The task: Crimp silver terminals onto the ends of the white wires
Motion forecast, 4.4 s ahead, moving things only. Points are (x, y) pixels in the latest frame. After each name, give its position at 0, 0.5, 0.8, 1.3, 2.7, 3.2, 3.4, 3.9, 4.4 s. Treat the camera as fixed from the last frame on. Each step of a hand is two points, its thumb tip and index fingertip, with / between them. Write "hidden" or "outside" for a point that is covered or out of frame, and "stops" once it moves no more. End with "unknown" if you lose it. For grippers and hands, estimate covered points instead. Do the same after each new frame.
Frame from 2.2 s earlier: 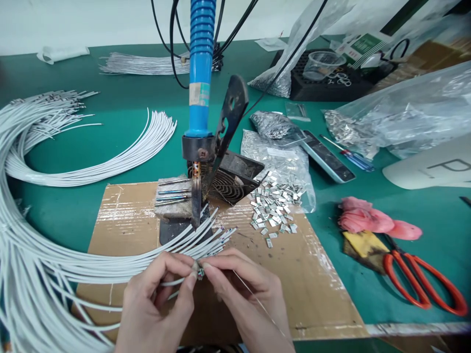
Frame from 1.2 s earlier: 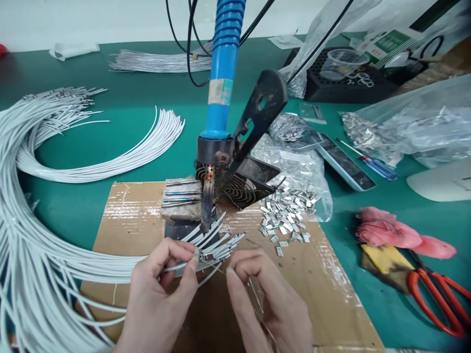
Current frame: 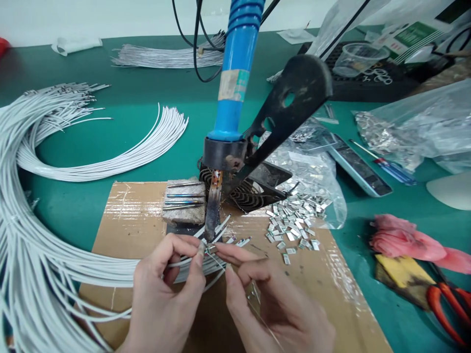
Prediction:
white cable: (176, 265) (175, 260) (175, 258) stops
thin solder wire: (254, 312) (255, 306) (257, 301) (258, 297) (259, 299) stops
left hand: (199, 252)/(199, 265) (200, 250)/(200, 262) (199, 248)/(197, 256) stops
right hand: (228, 268)/(232, 293) (225, 264)/(231, 287) (227, 260)/(232, 283) (228, 254)/(233, 278) stops

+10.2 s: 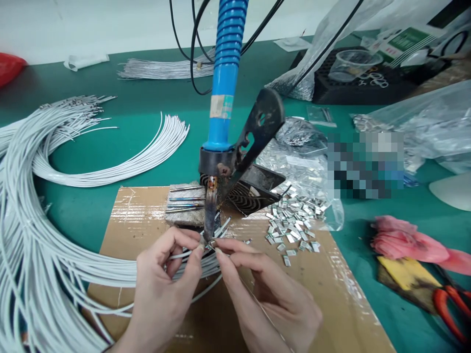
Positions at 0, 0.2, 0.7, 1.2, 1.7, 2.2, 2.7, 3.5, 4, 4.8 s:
white cable: (177, 256) (177, 256) (175, 256) (176, 257) (182, 284) (195, 326) (197, 331) (171, 322) outside hidden
thin solder wire: (255, 299) (255, 299) (254, 299) (252, 298) (256, 301) (270, 319) (270, 321) (376, 326) (360, 315) outside
small silver connector: (209, 246) (209, 246) (208, 246) (208, 247) (215, 269) (221, 285) (222, 288) (228, 273) hidden hidden
left hand: (196, 244)/(198, 256) (196, 246)/(197, 256) (207, 243)/(201, 249) (202, 246)/(199, 255) (206, 271)/(204, 282) (230, 312)/(214, 307) (228, 318)/(215, 311) (170, 330)/(173, 317) (171, 348)/(177, 328) (188, 325)/(202, 319)
right hand: (222, 255)/(223, 267) (220, 257)/(221, 267) (221, 256)/(220, 266) (220, 257)/(221, 269) (227, 263)/(225, 281) (225, 269)/(225, 292) (226, 273)/(224, 293) (414, 312)/(319, 277) (405, 307)/(332, 298) (230, 307)/(244, 351)

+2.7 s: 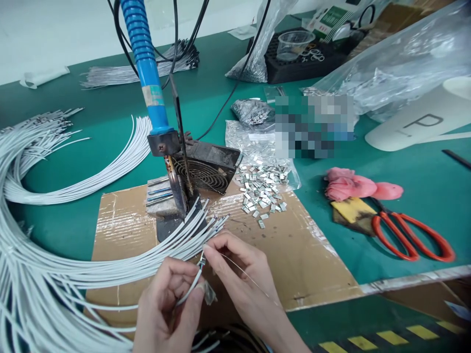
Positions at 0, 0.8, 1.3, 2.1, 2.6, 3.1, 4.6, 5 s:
white cable: (184, 297) (170, 304) (180, 342) hidden hidden hidden hidden hidden
white cable: hidden hidden hidden (128, 302) (117, 310) (111, 315) (114, 322) (116, 329)
thin solder wire: (244, 273) (322, 253) (313, 250) (255, 303) (252, 273) (224, 289) (229, 292) (235, 297)
small silver connector: (203, 258) (216, 249) hidden hidden hidden hidden hidden hidden
left hand: (207, 277)/(201, 279) (170, 311)/(172, 300) (170, 324)/(175, 307) (183, 300)/(193, 290) (188, 280)/(190, 299) (184, 289)/(190, 305) (200, 292)/(189, 302) (197, 294)/(187, 320)
right hand: (205, 245)/(206, 263) (344, 233)/(281, 229) (339, 232)/(295, 244) (214, 273)/(229, 304) (222, 258)/(217, 272) (188, 285)/(181, 285) (197, 287)/(190, 293) (199, 298)/(196, 314)

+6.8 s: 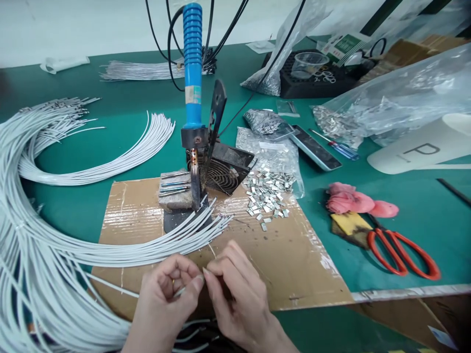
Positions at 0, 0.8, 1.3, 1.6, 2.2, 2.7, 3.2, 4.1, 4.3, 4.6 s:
thin solder wire: (219, 262) (229, 278) (238, 276) (232, 276) (233, 282) (232, 283) (299, 263) (244, 283) (244, 282) (249, 279)
small silver connector: hidden hidden hidden hidden hidden hidden (262, 221) (210, 281) (211, 281) (216, 277)
left hand: (210, 278)/(198, 283) (207, 278)/(197, 284) (203, 276)/(195, 281) (205, 278)/(197, 283) (203, 270)/(193, 275) (206, 266)/(192, 276) (202, 266)/(193, 272) (205, 273)/(194, 277) stops
right hand: (213, 267)/(215, 291) (202, 259)/(220, 289) (207, 262)/(202, 274) (211, 263)/(215, 286) (202, 268)/(195, 274) (199, 270)/(192, 281) (264, 223)/(264, 225) (207, 271)/(201, 272) (208, 271)/(202, 273) (213, 266)/(208, 267)

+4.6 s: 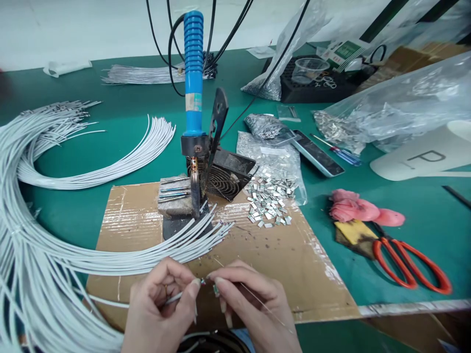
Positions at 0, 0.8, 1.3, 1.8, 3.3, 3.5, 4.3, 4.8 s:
white cable: (121, 305) (121, 306) (124, 302) (126, 299) (124, 278) (125, 275) (126, 269) (127, 266)
thin solder wire: (252, 293) (253, 286) (251, 288) (249, 283) (229, 266) (230, 265) (235, 254) (235, 253)
small silver connector: (216, 290) (215, 280) (207, 280) (206, 276) (197, 231) (197, 229) (198, 224) (198, 223)
left hand: (207, 285)/(192, 291) (203, 283)/(194, 294) (206, 283)/(197, 292) (204, 277)/(199, 287) (189, 235)/(188, 245) (191, 233)/(189, 243) (189, 226)/(190, 232) (191, 224)/(189, 229)
right hand: (213, 278)/(208, 279) (215, 269)/(212, 277) (209, 271)/(207, 282) (207, 269)/(205, 276) (216, 245)/(218, 263) (216, 241)/(218, 259) (218, 233)/(218, 249) (218, 232)/(219, 249)

